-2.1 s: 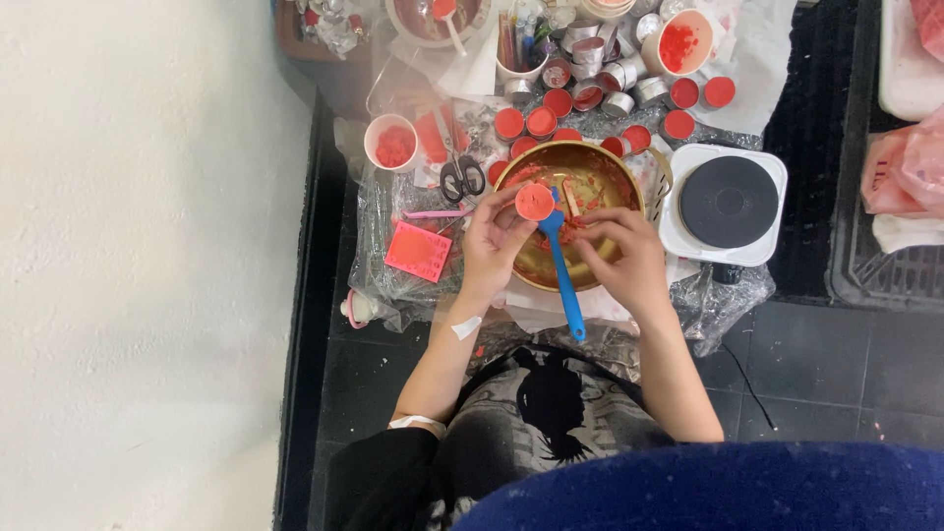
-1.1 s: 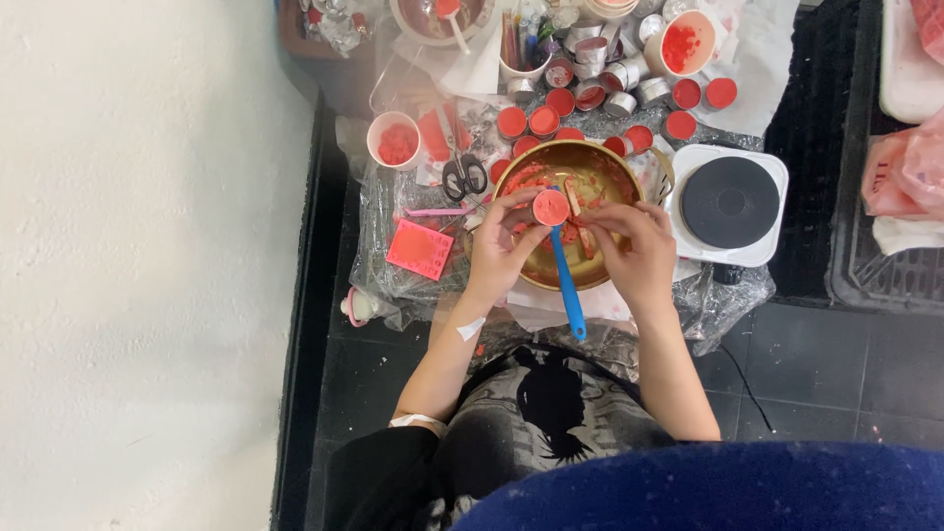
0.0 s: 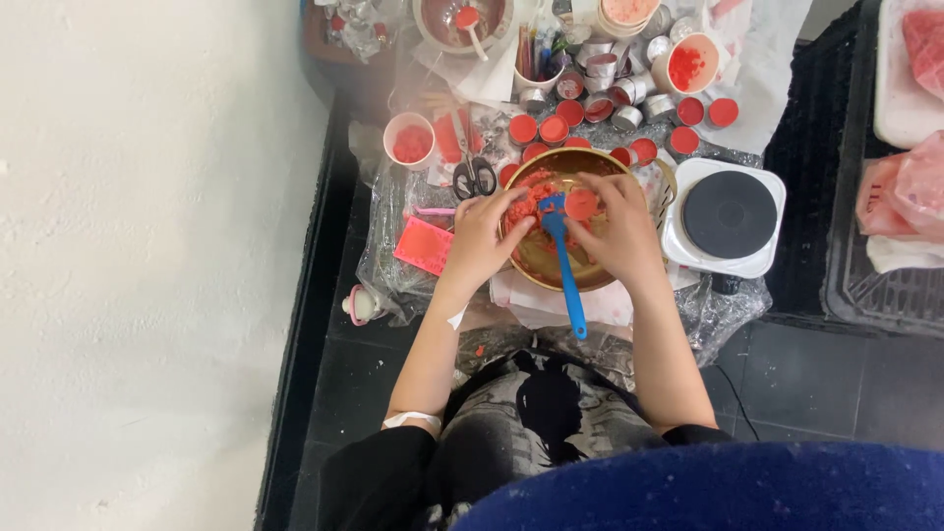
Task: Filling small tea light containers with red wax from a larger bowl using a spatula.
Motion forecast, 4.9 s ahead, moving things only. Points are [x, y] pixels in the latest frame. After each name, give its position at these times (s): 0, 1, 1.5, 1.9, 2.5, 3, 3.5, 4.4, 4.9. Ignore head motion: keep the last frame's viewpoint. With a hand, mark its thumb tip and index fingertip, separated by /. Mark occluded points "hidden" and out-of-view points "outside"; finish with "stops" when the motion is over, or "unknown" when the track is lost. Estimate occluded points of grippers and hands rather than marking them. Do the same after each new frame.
tea light tin filled with red wax: [581, 204] hidden hidden hidden hidden [602, 122] stops
silver tea light tin: hidden hidden hidden hidden hidden hidden hidden [540, 220] [507, 206]
blue silicone spatula: [565, 267] [565, 267] [565, 267] [565, 267] [565, 267] [565, 267] [565, 267] [565, 267] [575, 249]
left hand: [532, 222]/[523, 191] [520, 212]/[516, 190] [524, 214]/[519, 191] [525, 217]/[519, 192] [528, 219]/[521, 194] [527, 220]/[520, 194] [526, 219]/[519, 194] [536, 242]/[536, 202] [506, 222]/[498, 190]
right hand: [568, 223]/[578, 178] [639, 111]/[639, 100] [602, 123]/[609, 107] [598, 118]/[607, 113] [592, 139]/[600, 113] [596, 113]/[612, 98] [610, 90]/[615, 86] [594, 239]/[588, 226] [576, 263]/[557, 245]

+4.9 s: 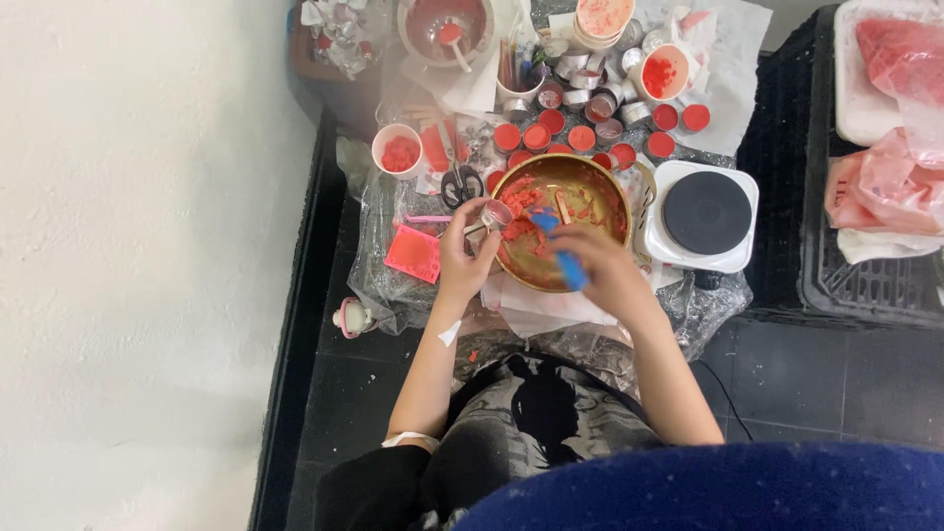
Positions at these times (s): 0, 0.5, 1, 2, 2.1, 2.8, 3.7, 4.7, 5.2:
silver tea light tin: [496, 215] [494, 211] [492, 210] [532, 207] [531, 208] [541, 216] [531, 205] [530, 209] [535, 216]
blue silicone spatula: [563, 254] [590, 165] [573, 192] [619, 221] [619, 222] [634, 221] [613, 253] [599, 247] [623, 264]
left hand: [496, 231]/[486, 201] [496, 224]/[487, 199] [494, 224]/[484, 196] [540, 221]/[518, 195] [539, 222]/[519, 196] [543, 233]/[531, 201] [528, 223]/[524, 195] [530, 228]/[524, 197] [536, 234]/[527, 205]
right hand: [566, 269]/[547, 251] [596, 162]/[601, 150] [579, 185]/[580, 179] [627, 221]/[632, 216] [627, 224]/[632, 218] [654, 228]/[656, 221] [636, 269]/[629, 262] [633, 270]/[616, 262] [667, 276]/[642, 272]

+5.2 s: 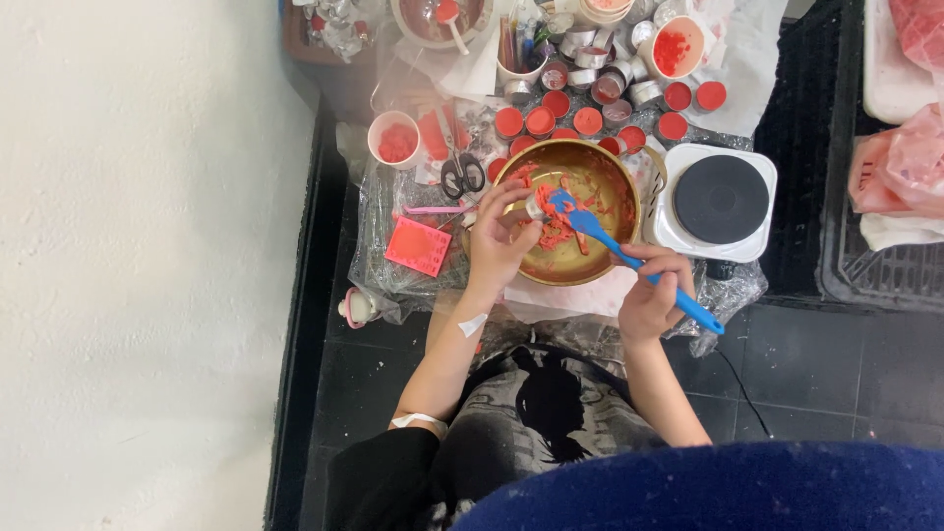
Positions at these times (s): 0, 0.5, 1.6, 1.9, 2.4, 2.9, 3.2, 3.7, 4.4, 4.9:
silver tea light tin: [537, 207] [533, 205] [534, 207] [531, 213] [520, 199] [521, 205] [527, 205] [560, 221] [568, 220] [547, 208]
blue silicone spatula: [627, 258] [641, 247] [619, 247] [639, 237] [582, 236] [610, 229] [632, 229] [617, 234] [609, 244] [609, 254]
left hand: [538, 225]/[528, 194] [535, 227]/[521, 190] [533, 229]/[519, 194] [526, 233]/[517, 193] [517, 219]/[507, 187] [522, 225]/[510, 191] [529, 226]/[516, 193] [562, 242]/[546, 210] [566, 240]/[553, 210] [550, 226]/[529, 197]
right hand: [673, 271]/[647, 266] [686, 268]/[664, 259] [635, 265]/[623, 261] [696, 252]/[654, 243] [581, 238]/[574, 231] [619, 229]/[601, 227] [679, 232]/[637, 228] [662, 247]/[625, 237] [646, 260]/[609, 250] [647, 273]/[609, 263]

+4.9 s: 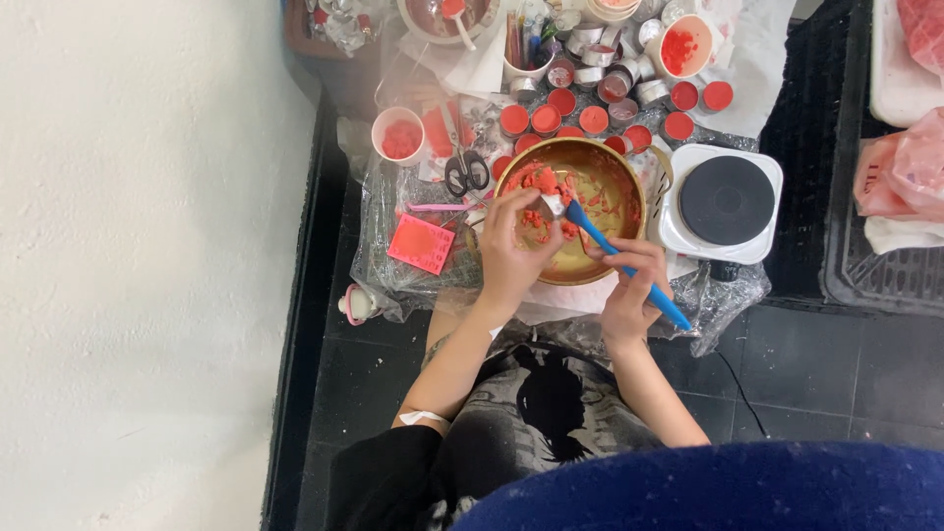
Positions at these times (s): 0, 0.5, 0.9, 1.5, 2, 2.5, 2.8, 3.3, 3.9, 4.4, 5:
silver tea light tin: [552, 205] [543, 216] [552, 224] [553, 229] [552, 229] [543, 214] [532, 210] [533, 205] [532, 212] [540, 206] [552, 228]
blue silicone spatula: [614, 252] [659, 248] [658, 232] [662, 239] [678, 236] [637, 258] [594, 262] [654, 267] [600, 268] [695, 256] [640, 200]
left hand: [554, 223]/[533, 194] [551, 234]/[528, 192] [554, 243]/[534, 201] [552, 249]/[535, 202] [552, 252]/[532, 198] [534, 231]/[532, 199] [532, 226]/[525, 202] [523, 222]/[522, 190] [530, 229]/[521, 202] [516, 212]/[528, 192] [529, 211]/[556, 213]
right hand: [652, 272]/[613, 262] [715, 272]/[668, 260] [719, 243]/[668, 242] [733, 248]/[681, 250] [750, 246]/[695, 246] [694, 281]/[640, 265] [630, 288]/[597, 276] [708, 287]/[657, 284] [634, 293]/[601, 285] [770, 256]/[708, 266] [698, 159]/[665, 190]

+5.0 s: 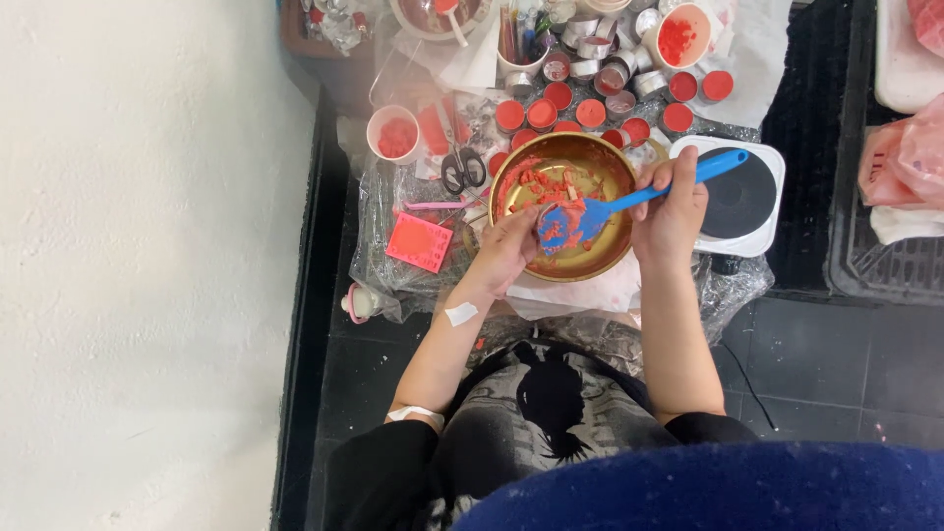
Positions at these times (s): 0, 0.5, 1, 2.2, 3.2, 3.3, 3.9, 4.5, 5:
silver tea light tin: [552, 226] [558, 229] [557, 221] [547, 194] [545, 196] [541, 196] [543, 201] [552, 210] [557, 217]
blue silicone spatula: [640, 196] [672, 194] [692, 198] [586, 248] [604, 256] [605, 267] [669, 252] [652, 254] [657, 256]
left hand: [528, 209]/[556, 211] [532, 215]/[555, 226] [531, 212]/[552, 208] [544, 212]/[541, 183] [541, 215]/[538, 184] [537, 215]/[533, 184] [516, 207]/[536, 185] [529, 214]/[543, 189] [547, 228]/[553, 194]
right hand: [699, 153]/[665, 185] [732, 153]/[694, 186] [771, 167]/[728, 191] [591, 280]/[581, 266] [630, 289]/[607, 274] [631, 296]/[603, 282] [724, 267]/[680, 267] [694, 274]/[668, 269] [706, 276]/[679, 269]

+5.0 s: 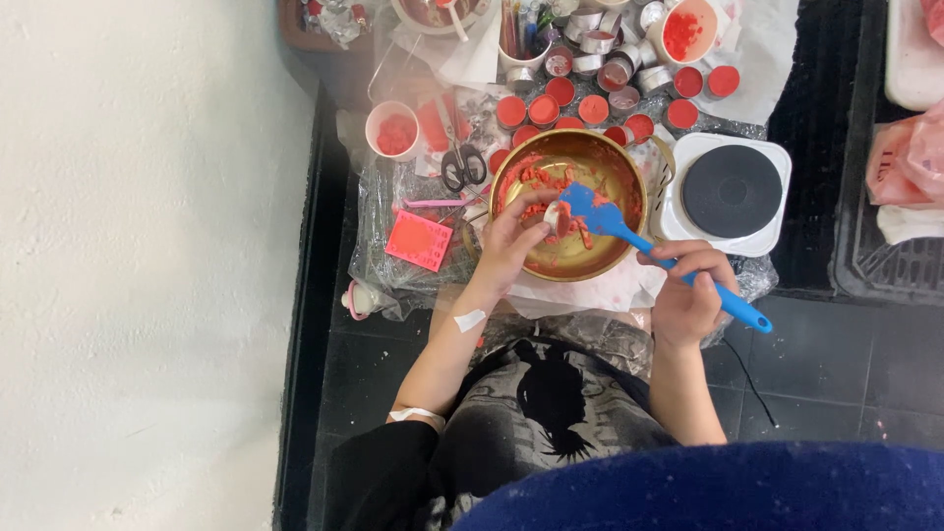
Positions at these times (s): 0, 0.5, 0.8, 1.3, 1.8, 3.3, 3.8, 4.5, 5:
silver tea light tin: [558, 217] [553, 203] [555, 199] [554, 198] [551, 197] [568, 193] [564, 206] [560, 214] [560, 199]
blue silicone spatula: [658, 255] [644, 258] [630, 258] [622, 266] [614, 259] [623, 213] [635, 220] [662, 218] [650, 241]
left hand: [547, 227]/[553, 193] [538, 217]/[544, 188] [534, 212]/[544, 177] [542, 214]/[542, 172] [536, 212]/[541, 171] [550, 205]/[559, 186] [537, 204]/[560, 198] [535, 208]/[569, 214] [548, 219]/[549, 180]
right hand: [707, 275]/[680, 268] [668, 291]/[672, 280] [646, 289]/[646, 283] [638, 293]/[640, 288] [618, 296]/[623, 291] [682, 231]/[658, 230] [693, 233]/[674, 235] [716, 229]/[696, 232] [668, 261]/[668, 260]

